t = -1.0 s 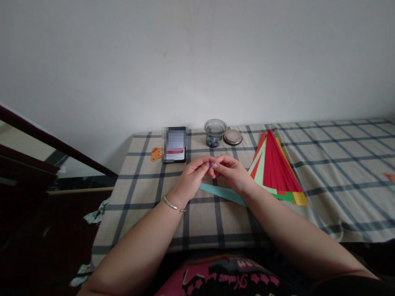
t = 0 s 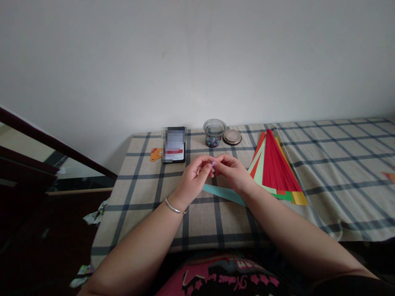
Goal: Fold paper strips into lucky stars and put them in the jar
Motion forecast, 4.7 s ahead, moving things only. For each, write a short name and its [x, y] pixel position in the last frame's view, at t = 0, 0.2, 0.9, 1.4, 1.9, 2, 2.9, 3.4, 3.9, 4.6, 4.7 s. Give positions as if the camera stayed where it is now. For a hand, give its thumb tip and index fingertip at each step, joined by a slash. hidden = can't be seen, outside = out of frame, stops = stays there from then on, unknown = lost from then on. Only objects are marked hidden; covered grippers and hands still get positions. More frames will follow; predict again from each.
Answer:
left hand: [212, 164]/[216, 162] [213, 165]/[216, 162] [209, 164]/[213, 161] [212, 164]/[212, 163] [216, 166]/[212, 164] [215, 167]/[211, 165] [207, 166]/[210, 164] [206, 167]/[210, 167] [207, 170]/[209, 171] stops
right hand: [212, 162]/[213, 167] [212, 162]/[213, 166] [212, 161]/[214, 163] [213, 162]/[216, 164] [214, 164]/[214, 166] [213, 164]/[214, 166] [212, 165]/[212, 167] [213, 166]/[213, 169] [214, 170]/[215, 172] stops

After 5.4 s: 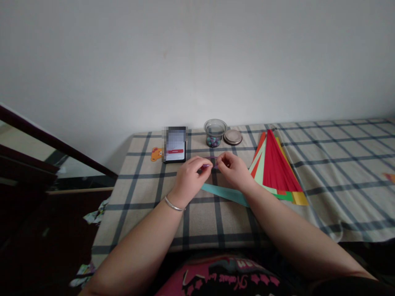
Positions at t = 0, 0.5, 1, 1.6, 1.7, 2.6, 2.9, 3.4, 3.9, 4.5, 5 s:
left hand: [209, 166]/[212, 168] [208, 163]/[210, 164] [208, 165]/[212, 160] [210, 167]/[212, 166] [211, 167]/[212, 166] [212, 167]/[213, 163] stops

